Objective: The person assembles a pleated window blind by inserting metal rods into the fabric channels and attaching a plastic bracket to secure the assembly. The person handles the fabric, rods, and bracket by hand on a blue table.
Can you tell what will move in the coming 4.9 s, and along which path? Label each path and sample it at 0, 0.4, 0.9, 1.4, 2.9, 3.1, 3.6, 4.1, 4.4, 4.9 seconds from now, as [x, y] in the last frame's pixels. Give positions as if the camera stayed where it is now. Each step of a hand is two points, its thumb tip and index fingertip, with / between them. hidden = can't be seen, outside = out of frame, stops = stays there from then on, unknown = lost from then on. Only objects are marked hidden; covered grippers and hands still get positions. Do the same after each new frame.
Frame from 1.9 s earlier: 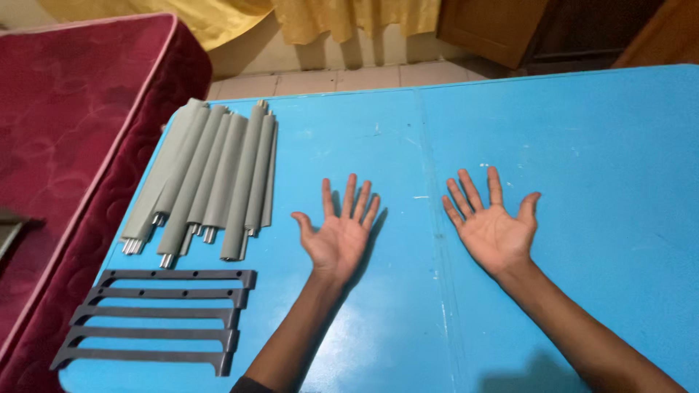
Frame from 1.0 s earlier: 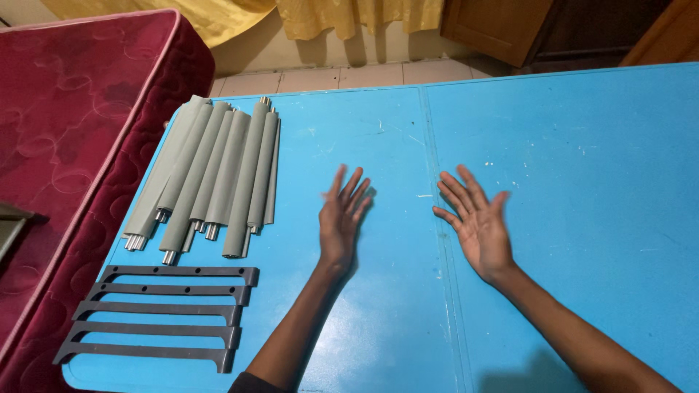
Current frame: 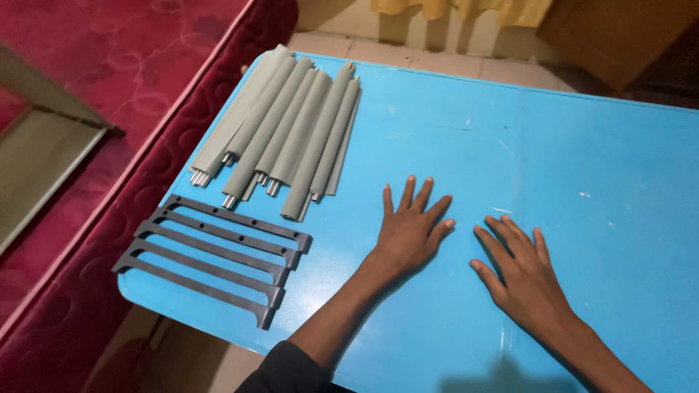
gray fabric sheet: [237, 112] [237, 112] [237, 112] [237, 112] [241, 128] [249, 117] [247, 93] [281, 71] [408, 119] [541, 195]
bunch of metal rods: hidden hidden hidden hidden hidden hidden [170, 163] [168, 150] [296, 197] [434, 265]
left hand: [451, 223]/[447, 196] [402, 180]/[400, 188] [323, 124]/[340, 145] [245, 128]/[232, 115] [173, 148]/[161, 135] [151, 141]/[148, 132] [119, 133]/[125, 132] [129, 128]/[134, 130] [166, 109]/[167, 112] [415, 150]/[406, 153]
right hand: [476, 267]/[479, 230] [422, 257]/[420, 218] [364, 194]/[355, 169] [304, 127]/[294, 113] [220, 122]/[191, 115] [220, 117]/[207, 114] [204, 97]/[198, 101] [240, 79]/[211, 83] [376, 126]/[342, 133] [538, 198]/[492, 204]

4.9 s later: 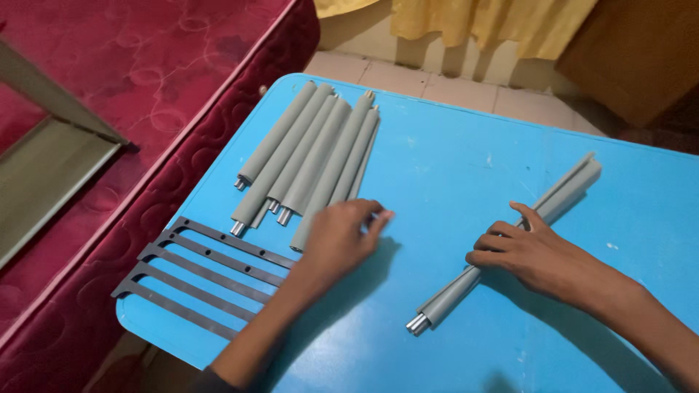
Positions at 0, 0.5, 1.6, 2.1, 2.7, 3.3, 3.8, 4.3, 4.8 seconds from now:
gray fabric sheet: [513, 240] [508, 250] [506, 256] [506, 257] [507, 259] [499, 260] [492, 267] stops
bunch of metal rods: [417, 324] [472, 357] [492, 363] [501, 367] [511, 375] [544, 389] [580, 391] outside [545, 276]
left hand: [392, 216]/[383, 216] [494, 308]/[468, 302] [459, 293]/[482, 281] [457, 294]/[475, 283] [465, 293]/[475, 283] [462, 288]/[460, 283] [469, 293]/[457, 293] [475, 301]/[475, 274] [472, 298]/[469, 278]
right hand: [512, 255]/[469, 260] [520, 272]/[478, 269] [529, 288]/[524, 276] [525, 285]/[517, 265] [510, 312]/[509, 293] [516, 311]/[514, 285] [524, 296]/[541, 277] [505, 302]/[535, 274] [551, 283]/[555, 267]

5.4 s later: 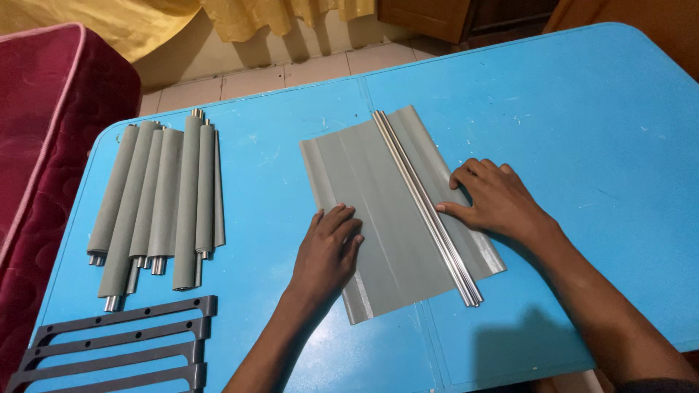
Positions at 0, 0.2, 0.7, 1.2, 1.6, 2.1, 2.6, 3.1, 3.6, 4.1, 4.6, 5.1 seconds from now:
gray fabric sheet: [393, 211] [391, 211] [388, 210] [384, 206] [380, 206] [382, 204] [382, 203] [384, 204] [383, 204] [381, 208] [371, 199] [350, 187]
bunch of metal rods: [425, 205] [425, 205] [425, 205] [425, 205] [416, 201] [419, 201] [423, 202] [428, 201] [420, 205] [412, 205] [447, 169] [470, 158]
left hand: [361, 238]/[359, 227] [356, 237]/[356, 226] [347, 236]/[339, 227] [360, 243]/[353, 226] [365, 245]/[360, 229] [365, 243]/[361, 229] [364, 243]/[360, 230] [365, 241]/[361, 227] [366, 243]/[362, 225] [366, 244]/[361, 226] [355, 237]/[349, 220] [360, 233]/[332, 208]
right hand: [439, 210]/[456, 188] [441, 207]/[455, 190] [453, 200]/[456, 199] [438, 203]/[445, 194] [412, 219]/[420, 191] [419, 219]/[418, 181] [414, 213]/[419, 192] [427, 206]/[433, 179] [414, 221]/[425, 177] [420, 222]/[416, 186] [448, 193]/[450, 149] [479, 177]/[475, 139]

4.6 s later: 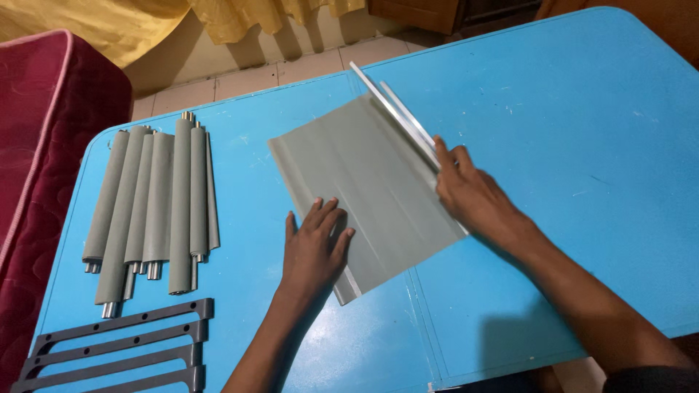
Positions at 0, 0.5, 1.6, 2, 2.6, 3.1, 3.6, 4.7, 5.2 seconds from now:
gray fabric sheet: [365, 193] [343, 182] [342, 183] [340, 182] [319, 157] [284, 141] [279, 139] [298, 143] [295, 136]
bunch of metal rods: [437, 160] [461, 148] [458, 148] [455, 172] stops
metal rod: hidden hidden [446, 154] [448, 157] [421, 169] [399, 222] [399, 229] [399, 276] [372, 260]
left hand: [350, 232]/[343, 215] [354, 228]/[326, 204] [354, 231]/[326, 206] [336, 300]/[351, 246] [321, 237]/[326, 228] [280, 205]/[280, 198] [281, 204]/[278, 195] [317, 214]/[294, 196] [306, 207]/[306, 197]
right hand: [441, 185]/[441, 140] [472, 168]/[467, 130] [454, 162]/[459, 153] [451, 164]/[453, 152] [429, 184]/[417, 155] [411, 235]/[398, 218] [411, 241]/[394, 224] [368, 252]/[360, 248] [377, 272]/[390, 289]

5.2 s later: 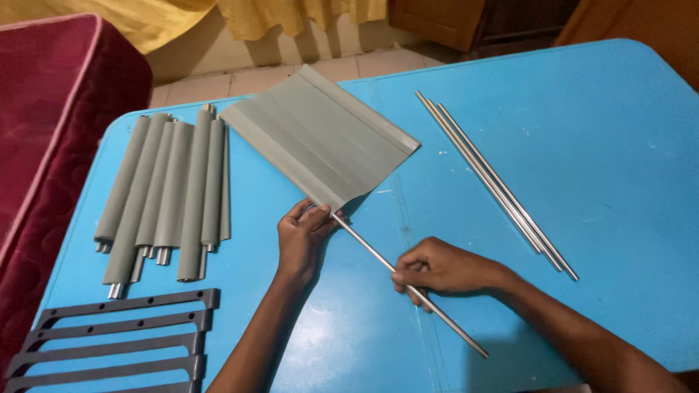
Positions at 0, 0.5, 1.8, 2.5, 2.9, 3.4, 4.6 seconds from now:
gray fabric sheet: [321, 138] [368, 151] [360, 149] [377, 160] [378, 160] [351, 160] [360, 166]
metal rod: [388, 265] [374, 255] [340, 226] [328, 180] [325, 180] [287, 180] [323, 180]
metal rod: hidden hidden hidden hidden hidden [472, 168] [479, 183]
left hand: [326, 207]/[325, 198] [363, 225]/[366, 224] [347, 221]/[354, 219] [372, 238]/[371, 244] [364, 232]/[361, 238] [299, 239]/[282, 200] [445, 211]/[442, 201]
right hand: [393, 277]/[404, 295] [378, 262]/[386, 281] [382, 279]/[378, 284] [384, 262]/[384, 272] [383, 262]/[385, 274] [444, 196]/[452, 193] [476, 185]/[481, 177]

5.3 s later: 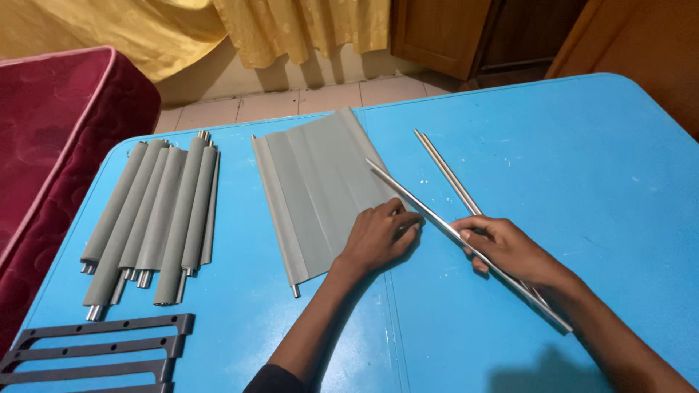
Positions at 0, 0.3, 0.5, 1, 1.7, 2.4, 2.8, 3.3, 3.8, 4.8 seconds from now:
metal rod: [461, 240] [483, 219] [519, 219] [529, 228] [537, 241] [548, 250] [549, 252] [542, 251] [544, 254] [456, 235]
left hand: [415, 230]/[418, 223] [423, 212]/[423, 207] [425, 206]/[424, 200] [428, 211]/[427, 202] [428, 223]/[429, 206] [411, 196]/[413, 191] [408, 194]/[408, 189] [406, 190]/[408, 190] [408, 197]/[406, 194] [416, 209]/[421, 203]
right hand: [460, 237]/[451, 234] [491, 227]/[479, 205] [518, 227]/[517, 222] [503, 221]/[498, 217] [496, 229]/[491, 219] [500, 236]/[490, 230] [497, 237]/[487, 232] [491, 239]/[484, 233] [495, 240]/[484, 234] [458, 236]/[452, 235]

